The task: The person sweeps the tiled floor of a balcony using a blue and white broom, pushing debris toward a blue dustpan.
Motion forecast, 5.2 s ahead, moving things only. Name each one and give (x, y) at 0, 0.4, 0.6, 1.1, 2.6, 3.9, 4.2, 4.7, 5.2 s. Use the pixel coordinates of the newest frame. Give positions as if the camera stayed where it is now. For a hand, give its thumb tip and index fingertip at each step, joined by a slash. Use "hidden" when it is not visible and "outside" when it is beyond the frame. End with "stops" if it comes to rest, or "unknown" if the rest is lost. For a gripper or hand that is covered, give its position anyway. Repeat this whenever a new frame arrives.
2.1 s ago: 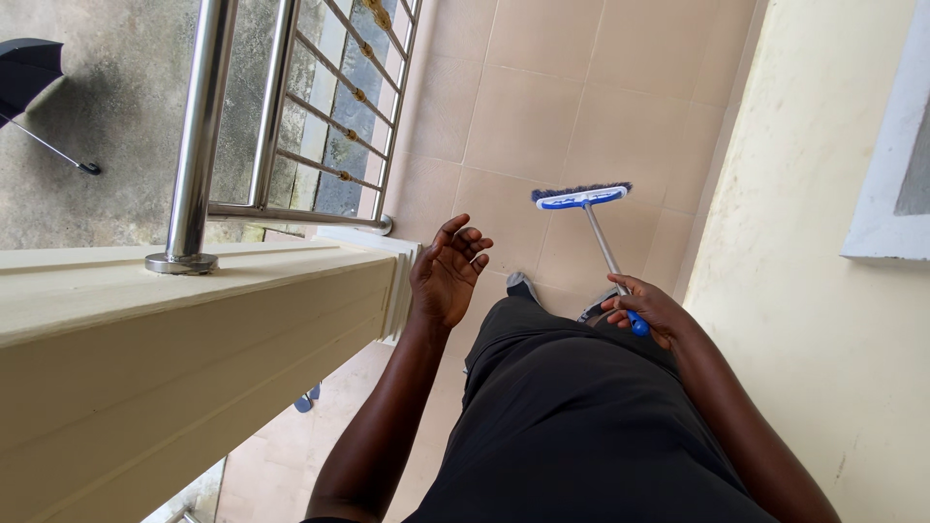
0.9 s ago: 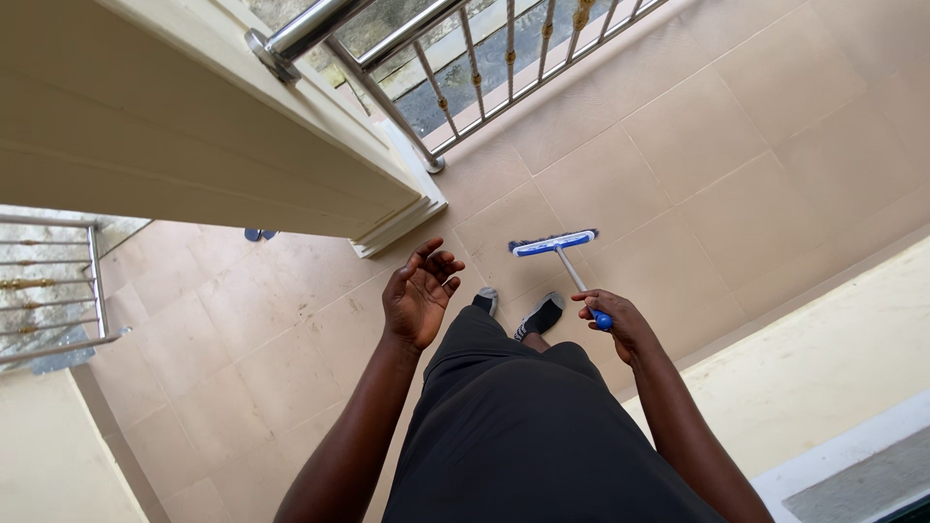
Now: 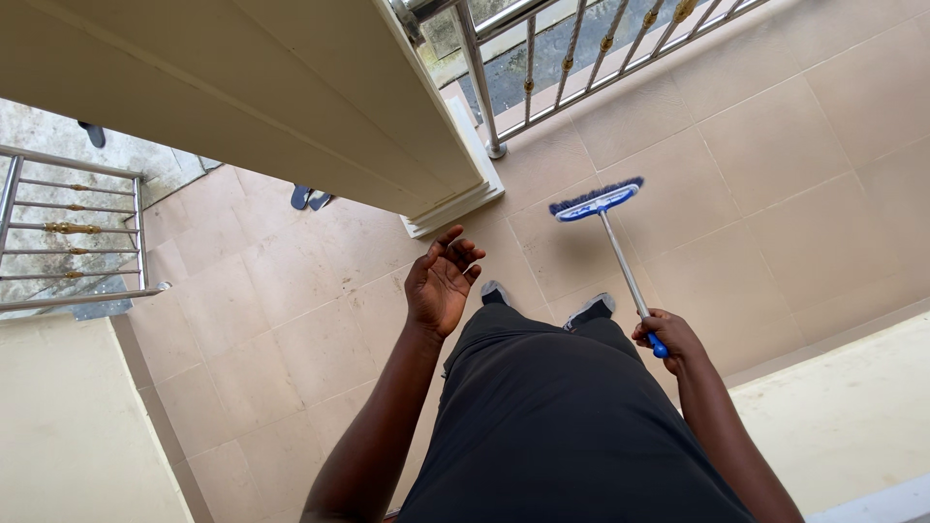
blue and white broom: (600, 209) (563, 180) (543, 174) (532, 142) (546, 173) (546, 187) (523, 192) (522, 210) (590, 186)
left hand: (432, 250)/(458, 228) (395, 237)/(423, 221) (390, 226)/(419, 208) (435, 197)/(463, 184) (434, 190)/(457, 179) (414, 159)/(442, 153) (382, 163)/(415, 164) (395, 180)/(426, 182) (430, 206)/(458, 204)
right hand: (642, 327)/(640, 314) (623, 309)/(626, 278) (594, 273)/(601, 254) (596, 227)/(594, 217) (614, 245)/(610, 240) (589, 256)/(583, 254) (544, 273)/(544, 260) (520, 294)/(524, 287) (589, 291)/(592, 283)

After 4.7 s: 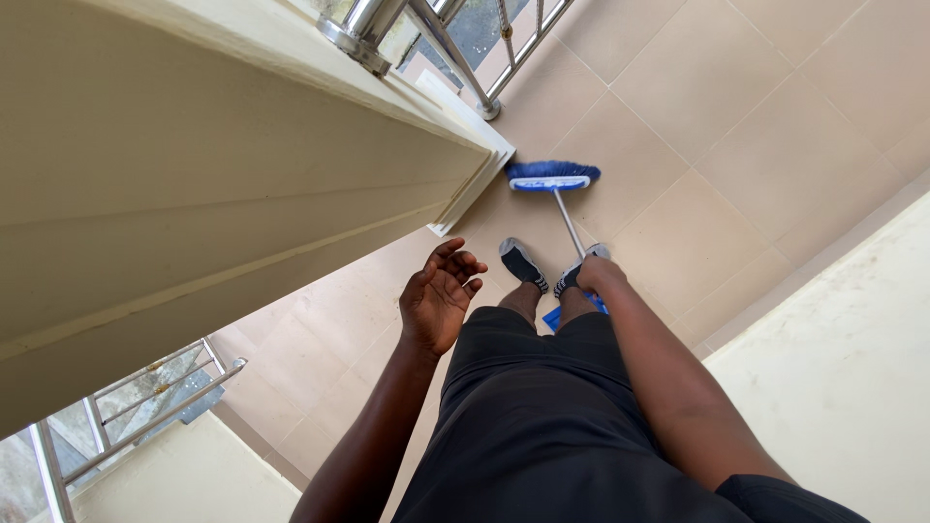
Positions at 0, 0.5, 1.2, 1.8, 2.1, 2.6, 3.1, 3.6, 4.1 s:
blue and white broom: (554, 186) (626, 135) (604, 176) (623, 210) (667, 191) (728, 194) (761, 104) outside outside
left hand: (429, 264)/(460, 242) (482, 279)/(507, 254) (519, 288)/(539, 263) (540, 296)/(560, 268) (565, 293)/(585, 264) (636, 252)/(656, 224) (721, 23)/(744, 16) outside outside
right hand: (588, 279)/(587, 267) (669, 255)/(666, 241) (670, 293)/(662, 264) (659, 309)/(656, 304) (695, 318)/(688, 310) (736, 288)/(729, 289) (763, 207)/(753, 207) (769, 98)/(767, 97) (805, 55)/(817, 48)

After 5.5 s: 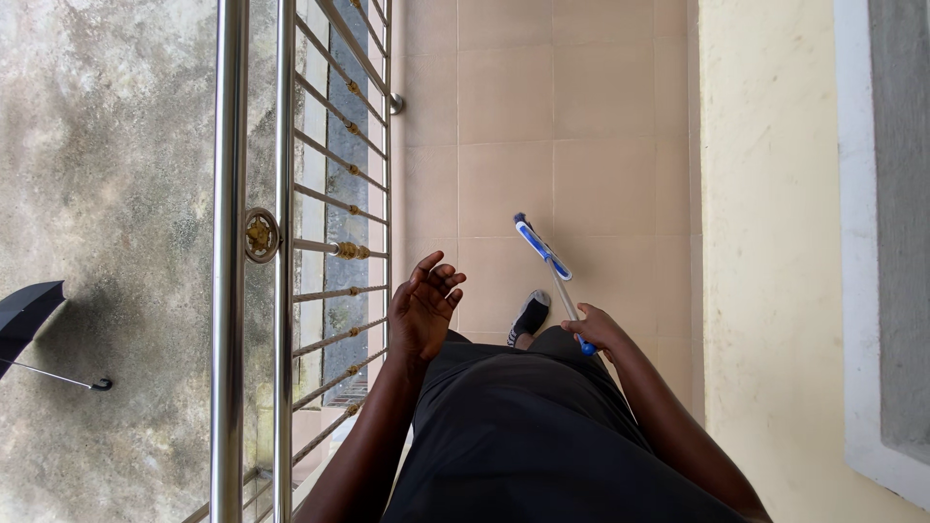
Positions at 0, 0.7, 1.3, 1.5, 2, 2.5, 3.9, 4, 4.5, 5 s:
blue and white broom: (548, 256) (584, 173) (625, 137) (651, 136) (708, 110) (735, 51) (733, 130) (730, 128) (739, 176) (739, 228)
left hand: (416, 275)/(440, 254) (485, 158)/(510, 153) (550, 7)/(576, 19) (582, 2)/(606, 16) outside (744, 5)/(743, 20) (713, 17)/(722, 35) (713, 23)/(722, 37) (714, 110)/(724, 115) (729, 166)/(735, 168)
right hand: (565, 325)/(582, 306) (607, 276)/(620, 251) (632, 247)/(648, 239) (651, 243)/(657, 234) (721, 210)/(722, 204) (748, 138)/(743, 142) (712, 228)/(713, 223) (718, 224)/(720, 212) (738, 275)/(737, 262) (746, 335)/(739, 321)

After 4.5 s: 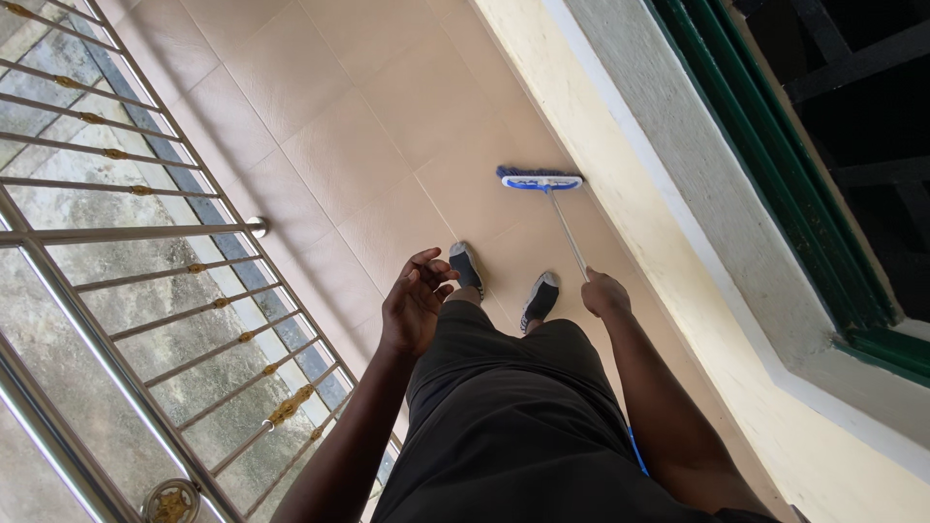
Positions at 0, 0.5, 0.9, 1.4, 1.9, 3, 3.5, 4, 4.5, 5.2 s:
blue and white broom: (546, 186) (578, 226) (573, 221) (572, 230) (579, 278) (581, 265) (600, 293) (599, 340) (605, 328) (606, 344)
left hand: (414, 273)/(437, 252) (456, 316)/(475, 293) (493, 314)/(513, 291) (483, 336)/(501, 309) (476, 353)/(491, 324) (475, 390)/(494, 363) (485, 412)/(506, 389) (511, 462)/(526, 432) (549, 521)/(561, 487) outside
right hand: (591, 285)/(590, 264) (630, 329)/(624, 308) (636, 324)/(627, 302) (648, 339)/(645, 318) (657, 372)/(646, 352) (628, 371)/(630, 350) (631, 416)/(637, 391) (671, 439)/(662, 409) (674, 418)/(663, 386) (683, 423)/(673, 410)

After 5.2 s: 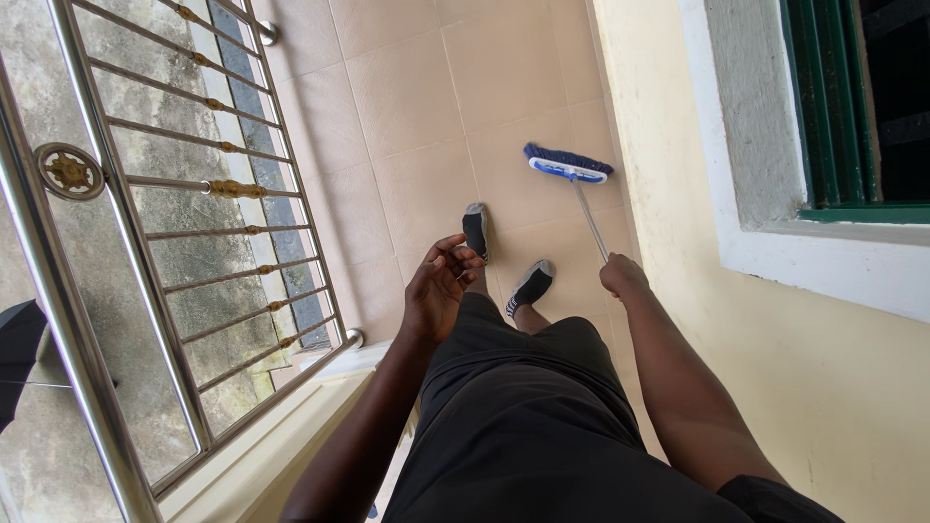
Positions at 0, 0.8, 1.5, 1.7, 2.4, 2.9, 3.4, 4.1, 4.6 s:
blue and white broom: (571, 174) (541, 196) (508, 200) (511, 235) (514, 249) (542, 272) (598, 275) (578, 328) (516, 321)
left hand: (439, 257)/(462, 237) (428, 270)/(450, 249) (378, 257)/(405, 236) (363, 252)/(389, 233) (354, 256)/(384, 240) (390, 311)/(421, 290) (447, 363)/(475, 339) (441, 392)/(466, 361) (382, 391)/(402, 359)
right hand: (618, 272)/(613, 265) (596, 274)/(596, 267) (567, 279)/(564, 266) (579, 315)/(573, 298) (567, 341)/(568, 322) (585, 373)/(585, 347) (629, 380)/(634, 362) (624, 418)/(612, 403) (562, 377)/(566, 378)

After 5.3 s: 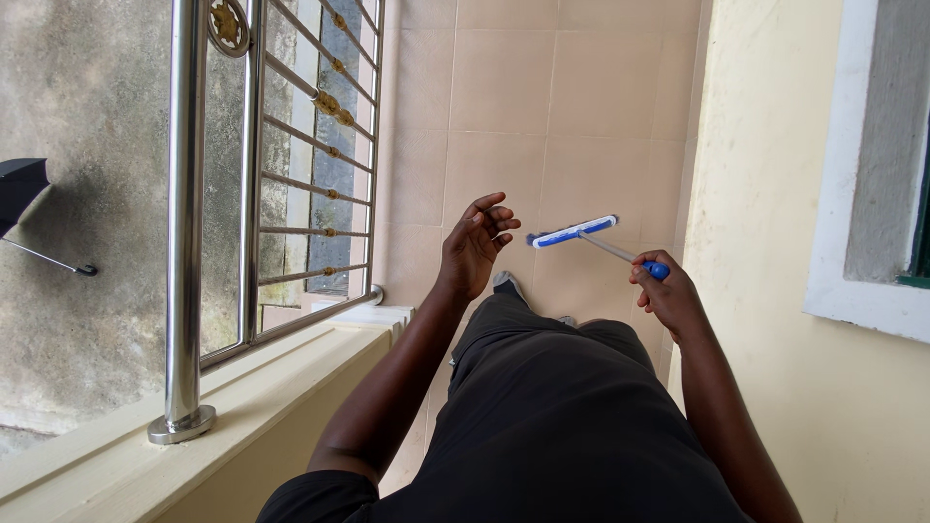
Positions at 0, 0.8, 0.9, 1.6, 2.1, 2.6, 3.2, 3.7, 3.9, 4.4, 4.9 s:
blue and white broom: (578, 232) (598, 228) (601, 239) (602, 258) (571, 266) (551, 315) (531, 328) (528, 304) (517, 350) (513, 308) (489, 321)
left hand: (480, 215)/(501, 196) (490, 292)/(500, 265) (498, 311)/(504, 282) (518, 367)/(520, 336) (451, 427)/(457, 393) (408, 445)/(419, 411) (411, 450)/(423, 419) (415, 452)/(427, 419) (407, 460)/(418, 426) (401, 469)/(411, 435) (394, 482)/(402, 446)
right hand: (635, 270)/(634, 268) (642, 260)/(643, 245) (650, 268)/(653, 253) (641, 289)/(645, 274) (656, 297)/(659, 296) (648, 352)/(649, 349) (613, 383)/(612, 377) (607, 369)/(603, 359) (606, 389)/(600, 381) (584, 368)/(585, 359) (590, 363)/(585, 352)

